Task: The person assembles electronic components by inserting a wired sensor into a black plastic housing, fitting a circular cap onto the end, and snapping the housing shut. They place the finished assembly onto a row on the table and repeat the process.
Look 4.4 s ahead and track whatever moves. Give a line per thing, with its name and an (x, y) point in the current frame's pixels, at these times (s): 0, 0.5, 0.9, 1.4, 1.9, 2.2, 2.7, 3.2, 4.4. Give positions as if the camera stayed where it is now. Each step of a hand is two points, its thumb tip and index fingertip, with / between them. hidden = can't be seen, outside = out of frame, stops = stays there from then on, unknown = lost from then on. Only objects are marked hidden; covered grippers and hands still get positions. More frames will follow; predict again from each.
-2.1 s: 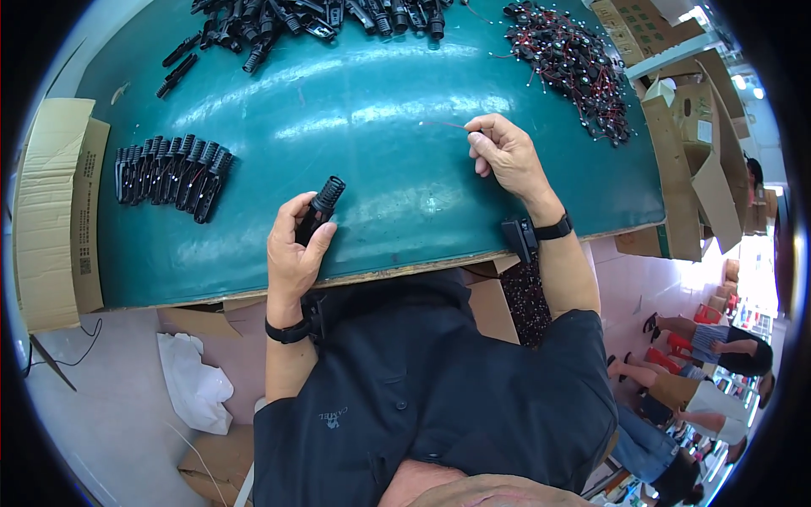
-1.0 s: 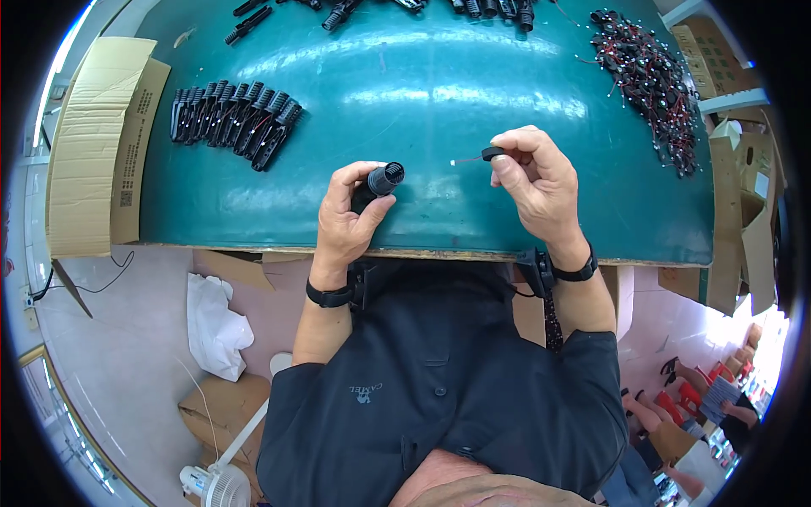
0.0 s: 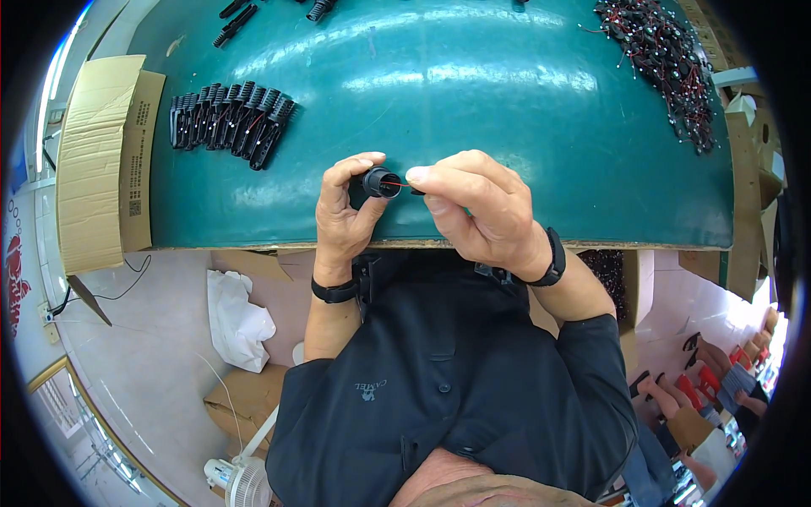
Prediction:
black ribbed plastic housing: (373, 185) (376, 182) (384, 181) (395, 186) (401, 186) (401, 189) stops
round black sensor cap with red wire: (418, 189) (413, 174) (422, 162) (433, 164) (441, 165) (443, 170) stops
left hand: (393, 195)/(365, 164) (395, 195)/(369, 164) (398, 197)/(376, 165) (403, 204)/(389, 168) (407, 207)/(396, 169) (408, 207)/(398, 172) stops
right hand: (429, 191)/(416, 177) (414, 184)/(405, 161) (424, 177)/(417, 153) (435, 179)/(425, 153) (440, 180)/(433, 156) (442, 184)/(438, 160) (448, 176)/(444, 162) (452, 167)/(444, 155) (455, 182)/(444, 161)

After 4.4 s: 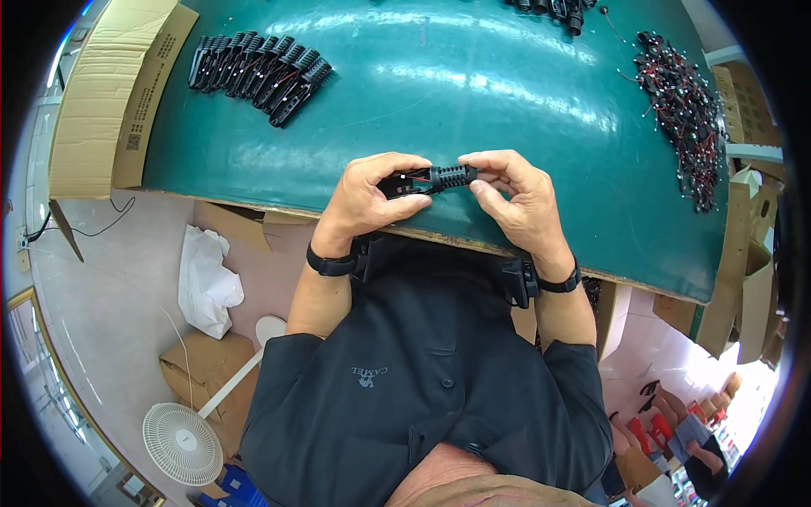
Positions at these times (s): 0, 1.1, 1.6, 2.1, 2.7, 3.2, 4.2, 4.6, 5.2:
black ribbed plastic housing: (423, 181) (423, 174) (421, 173) (385, 145) (362, 136) (315, 108) (319, 97) stops
black ribbed plastic housing: (575, 16) (575, 16) (575, 16) (575, 16) (575, 16) (575, 16) (576, 14) (516, 154) (448, 172)
left hand: (423, 203)/(424, 165) (422, 198)/(421, 162) (420, 196)/(421, 161) (363, 142)/(373, 130) (353, 147)/(358, 128) (315, 120)/(304, 101) (416, 183)/(404, 151) (459, 177)/(468, 133) (425, 183)/(434, 152)
right hand: (474, 183)/(469, 161) (465, 193)/(464, 155) (458, 201)/(464, 153) (467, 211)/(472, 174) (462, 212)/(468, 179) (471, 210)/(472, 183) (570, 27)/(592, 30) (524, 166)/(522, 140) (686, 199)/(692, 202)

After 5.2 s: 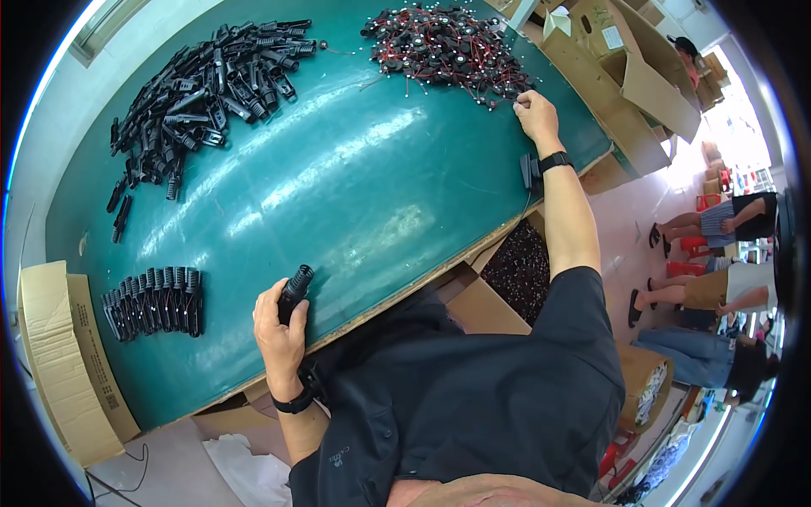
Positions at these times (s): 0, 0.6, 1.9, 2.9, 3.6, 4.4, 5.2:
black ribbed plastic housing: (293, 294) (288, 299) (256, 306) (265, 311) (282, 306) stops
round black sensor cap with red wire: (522, 100) (486, 121) (329, 237) (334, 262) (316, 273) stops
left hand: (298, 305)/(284, 282) (304, 304)/(286, 283) (293, 302)/(268, 284) (295, 313)/(261, 291) (301, 315)/(275, 291) (307, 316)/(281, 291) (310, 319)/(286, 294)
right hand: (514, 105)/(521, 101) (486, 128)/(488, 124) (329, 229)/(318, 232) (340, 270)/(312, 256) (330, 278)/(301, 268) (328, 270)/(303, 262) (329, 277)/(309, 267)

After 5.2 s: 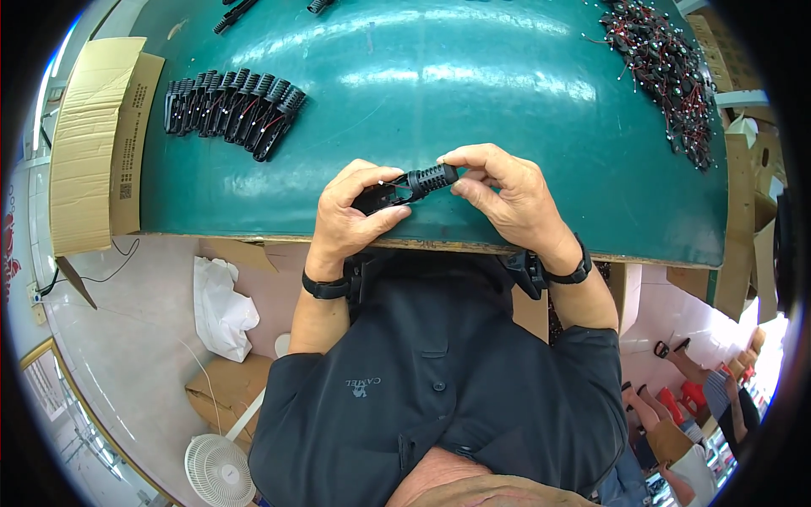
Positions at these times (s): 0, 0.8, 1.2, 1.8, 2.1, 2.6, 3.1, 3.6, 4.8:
black ribbed plastic housing: (404, 189) (394, 181) (391, 182) (390, 191) (396, 201) (397, 204) (366, 189) (343, 157) (311, 184)
round black sensor cap with red wire: (450, 174) (438, 160) (434, 162) (432, 176) (439, 191) (441, 193) (410, 174) hidden (345, 169)
left hand: (406, 212)/(398, 172) (402, 202)/(389, 167) (400, 202)/(386, 168) (392, 214)/(381, 177) (394, 223)/(385, 184) (394, 223)/(387, 185) (362, 211)/(354, 175) (326, 160)/(329, 152) (320, 213)/(304, 171)
right hand: (460, 185)/(447, 161) (431, 207)/(443, 144) (424, 214)/(441, 147) (441, 206)/(449, 159) (441, 204)/(433, 176) (445, 205)/(440, 182) (445, 207)/(444, 182) (437, 223)/(438, 201) (440, 212)/(440, 194)

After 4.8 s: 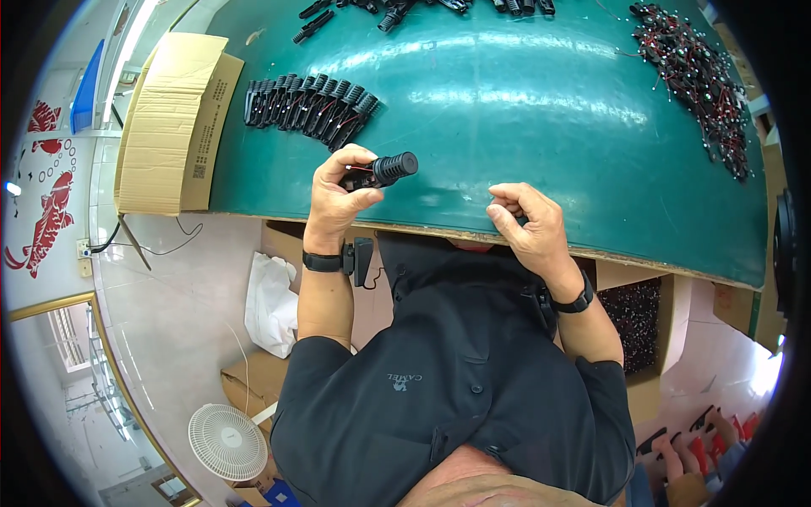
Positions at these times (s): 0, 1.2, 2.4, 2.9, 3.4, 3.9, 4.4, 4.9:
black ribbed plastic housing: (379, 171) (402, 155) (363, 102) stops
black ribbed plastic housing: (395, 14) (395, 14) (395, 14) (413, 33) (450, 147) (438, 157) stops
left hand: (384, 198)/(374, 161) (385, 186)/(361, 162) (404, 176)/(377, 137) (397, 177)/(372, 141) (453, 174)/(445, 134) (442, 177)/(435, 143) stops
right hand: (492, 209)/(493, 192) (445, 143)/(433, 123) (404, 57)/(385, 41) (416, 42)/(403, 28) (465, 143)/(466, 127) (659, 73)/(667, 74) (639, 97)/(646, 101) (618, 95)/(624, 87)

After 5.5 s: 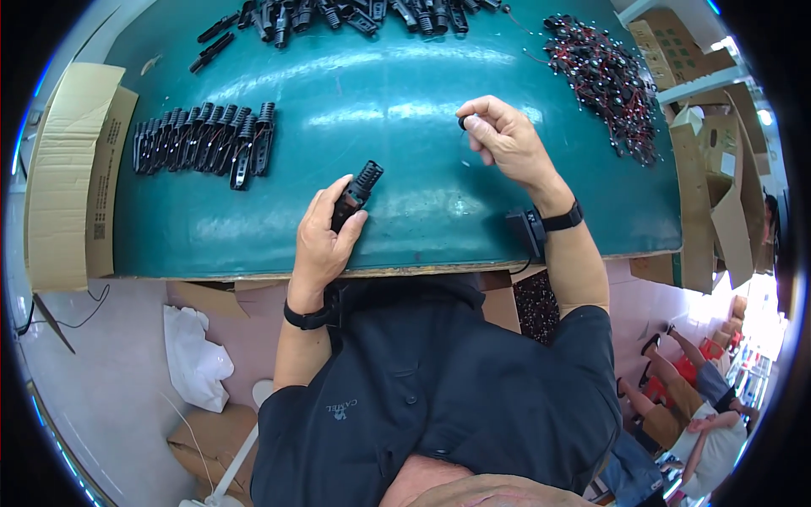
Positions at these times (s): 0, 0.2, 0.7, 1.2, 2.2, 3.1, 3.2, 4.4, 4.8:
black ribbed plastic housing: (355, 195) (354, 196) (351, 197) (353, 217) (360, 223) stops
round black sensor cap with red wire: (465, 122) (451, 142) (444, 159) (456, 187) (412, 192) stops
left hand: (362, 215)/(349, 178) (363, 214)/(350, 178) (361, 217)/(348, 179) (356, 233)/(353, 201) (355, 243)/(360, 206) (363, 239)/(367, 203) stops
right hand: (463, 123)/(458, 120) (447, 146)/(442, 138) (441, 175)/(434, 153) (456, 208)/(442, 179) (413, 211)/(396, 185) (421, 204)/(405, 185) stops

